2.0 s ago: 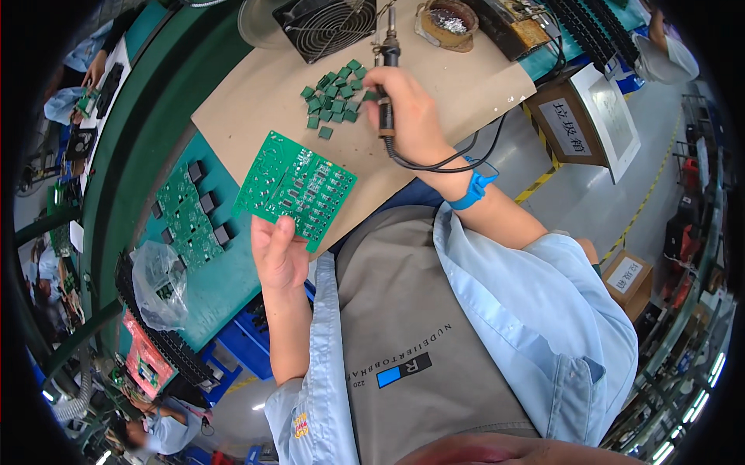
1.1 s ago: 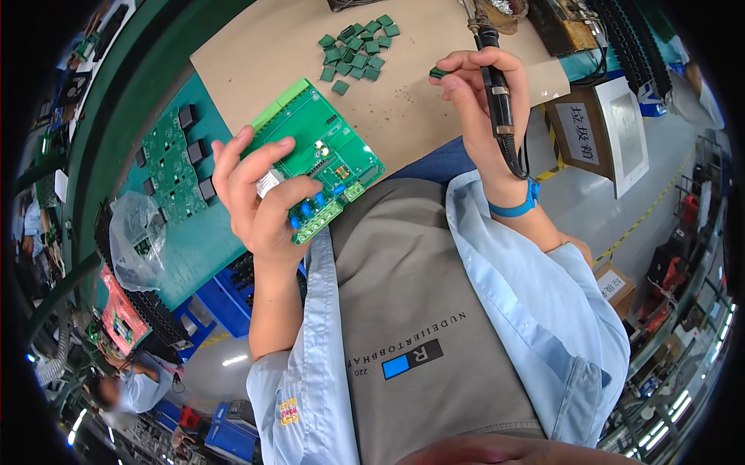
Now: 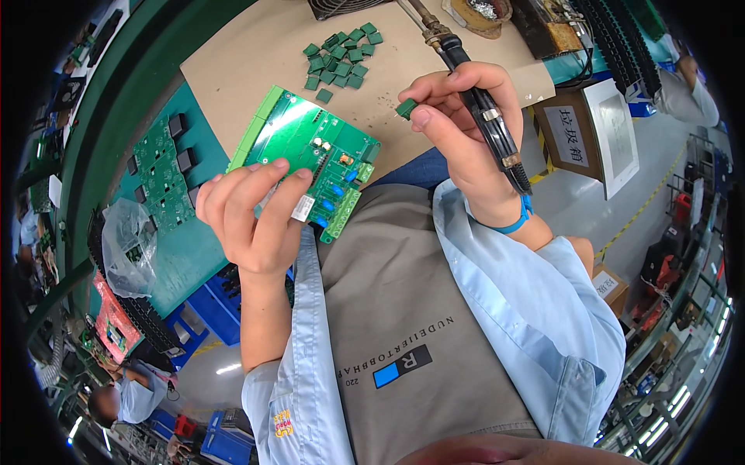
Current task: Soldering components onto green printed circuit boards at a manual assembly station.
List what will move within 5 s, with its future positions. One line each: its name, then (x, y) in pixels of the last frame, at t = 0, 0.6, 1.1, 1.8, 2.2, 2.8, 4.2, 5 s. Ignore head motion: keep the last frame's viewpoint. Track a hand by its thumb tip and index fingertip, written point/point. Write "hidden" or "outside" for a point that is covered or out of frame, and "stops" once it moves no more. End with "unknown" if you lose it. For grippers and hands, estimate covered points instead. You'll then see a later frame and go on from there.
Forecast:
black soldering iron with solder feed tube: (471, 88) (410, 115) (408, 114) (403, 113) (404, 115) (402, 114) (448, 101) (454, 85)
green circuit board with terminal blocks: (305, 160) (312, 152) (314, 150) (314, 150) (315, 150) hidden (329, 144) (328, 159)
small green block component: (406, 108) (354, 143) (352, 144) (352, 146) (352, 147) (350, 144) (351, 140) hidden
left hand: (296, 175)/(300, 176) (313, 171)/(323, 170) (319, 173)/(328, 172) (321, 176)/(335, 175) (321, 180)/(335, 179) unknown
right hand: (420, 119)/(449, 80) (373, 151)/(381, 123) (372, 150)/(378, 118) (374, 149)/(377, 118) (372, 154)/(377, 124) (373, 151)/(374, 123) (398, 127)/(422, 85) (430, 104)/(438, 66)

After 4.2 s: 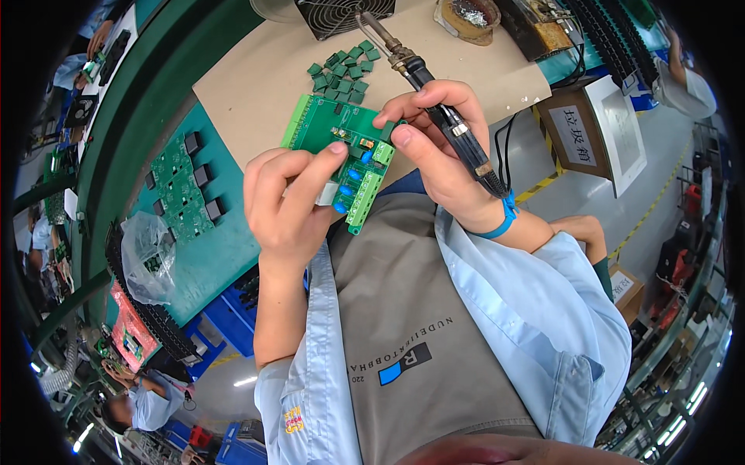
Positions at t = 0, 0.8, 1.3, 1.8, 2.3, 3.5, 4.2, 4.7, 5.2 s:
black soldering iron with solder feed tube: (440, 110) (446, 95) (450, 89) (460, 112) (427, 134) (401, 154) (399, 160) stops
green circuit board with terminal blocks: (335, 157) (335, 170) (292, 164) (286, 168) (295, 161) (296, 159) (287, 157) stops
left hand: (333, 170)/(335, 148) (332, 182)/(322, 152) (282, 174)/(276, 150) (281, 176)/(274, 151) (288, 165)/(284, 143) (296, 162)/(291, 142) (280, 162)/(276, 139) stops
right hand: (396, 138)/(415, 98) (425, 115)/(431, 78) (437, 105)/(449, 69) (451, 142)/(471, 93) (419, 177)/(433, 127) (399, 194)/(401, 150) (398, 196)/(399, 153) (395, 199)/(392, 156) (397, 201)/(394, 158)

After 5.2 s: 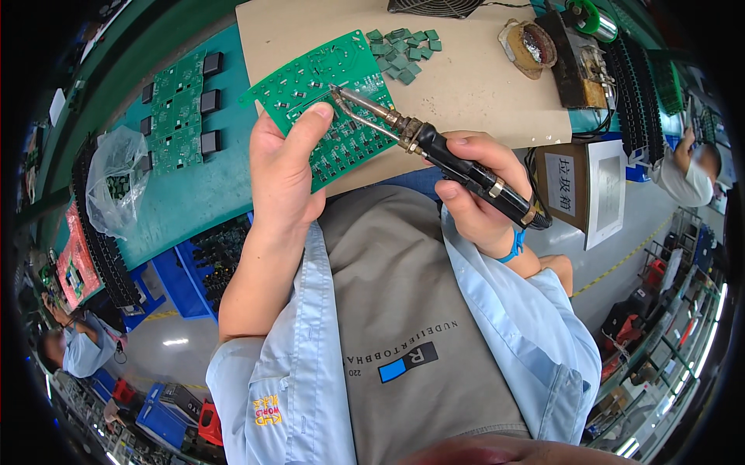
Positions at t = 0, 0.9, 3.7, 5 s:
black soldering iron with solder feed tube: (442, 151) (548, 115) hidden (519, 109)
green circuit board with terminal blocks: (326, 109) (318, 116) (358, 156) (189, 17)
left hand: (320, 109)/(322, 86) (316, 123)/(303, 93) (360, 161)/(370, 158) (176, 11)/(190, 9)
right hand: (428, 188)/(446, 146) (534, 114)/(550, 99) unknown

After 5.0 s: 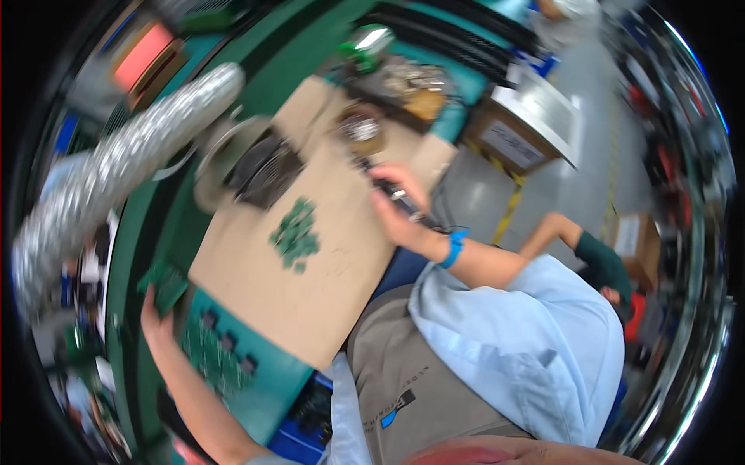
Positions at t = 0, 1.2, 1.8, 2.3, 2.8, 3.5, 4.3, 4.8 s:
black soldering iron with solder feed tube: (390, 189) (401, 187) (394, 167) (392, 171) (390, 171) (390, 171) (390, 194) (385, 194)
green circuit board with terminal blocks: (163, 285) (152, 218) stops
green circuit board with terminal blocks: hidden hidden hidden (150, 443) (150, 443) (150, 443) (132, 290) (130, 286)
left hand: (151, 287)/(158, 278) (115, 341)/(103, 333) (189, 458)/(146, 432) (198, 451)/(151, 419) (197, 445)/(144, 410) (169, 454)/(105, 406) (149, 266)/(146, 276) (153, 263)/(150, 271)
right hand: (377, 196)/(373, 175) (389, 193)/(384, 173) (392, 181)/(387, 158) (389, 182)/(383, 160) (388, 183)/(382, 163) (388, 183)/(382, 162) (379, 203)/(376, 182) (374, 203)/(370, 182)

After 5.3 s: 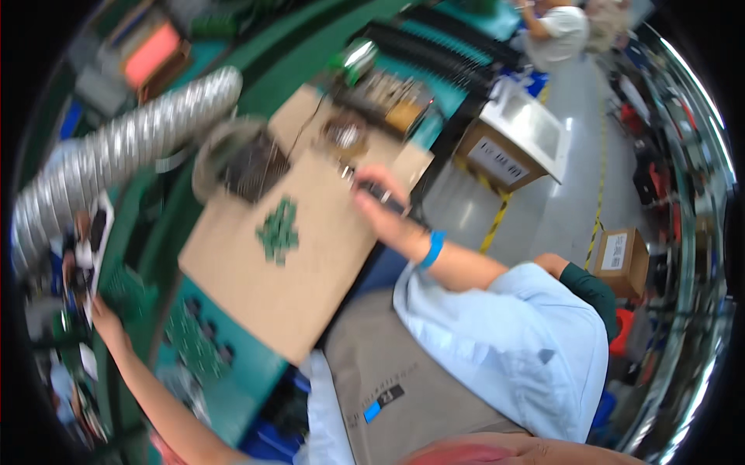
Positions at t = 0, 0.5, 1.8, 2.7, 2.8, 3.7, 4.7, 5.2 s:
black soldering iron with solder feed tube: (375, 191) (328, 219) (334, 215) (348, 213) (341, 211) (377, 203) (363, 214) (358, 216)
green circuit board with terminal blocks: (126, 293) (221, 354) (320, 350) (315, 352) (313, 351) (274, 297) (280, 298) (293, 296)
small green block component: hidden hidden hidden hidden hidden (344, 211) (331, 245) (322, 243)
left hand: (102, 291)/(105, 288) (171, 331)/(181, 324) (285, 300)/(316, 282) (327, 387)/(309, 307) (323, 382)/(299, 308) (254, 333)/(268, 246) (283, 352)/(262, 237) (309, 351)/(280, 237)
right hand: (360, 197)/(357, 175) (318, 237)/(312, 224) (333, 237)/(322, 229) (340, 224)/(333, 215) (337, 226)/(329, 217) (352, 217)/(351, 211) (343, 248)/(350, 218) (335, 247)/(342, 217)

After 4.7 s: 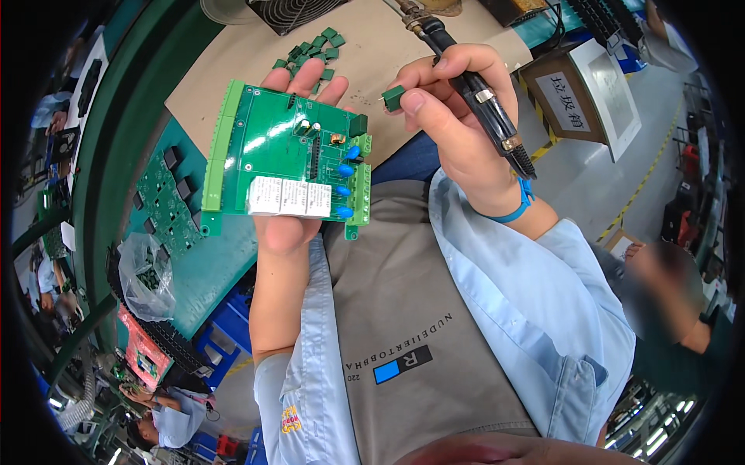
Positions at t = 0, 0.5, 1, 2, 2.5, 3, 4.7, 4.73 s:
black soldering iron with solder feed tube: (460, 72) (446, 73) (443, 70) (403, 108) (394, 105) (392, 106) (392, 112) (393, 113)
green circuit board with terminal blocks: (289, 158) (311, 158) (330, 166) (314, 162) (314, 155) (318, 157) (333, 157) (334, 158)
small green block component: (393, 98) (376, 92) (381, 93) (357, 137) (355, 130) (355, 134) (368, 140) (369, 141)
left hand: (275, 259)/(284, 65) (321, 265)/(312, 70) (352, 282)/(322, 72) (360, 218)/(278, 77) (347, 239)/(280, 76) (347, 221)/(283, 75) (362, 217)/(303, 82) (363, 217)/(303, 81)
right hand: (410, 108)/(439, 70) (394, 104)/(422, 65) (392, 104)/(414, 65) (371, 138)/(373, 114) (371, 140)/(371, 114) (374, 142)/(372, 117) (384, 152)/(380, 126) (385, 152)/(381, 126)

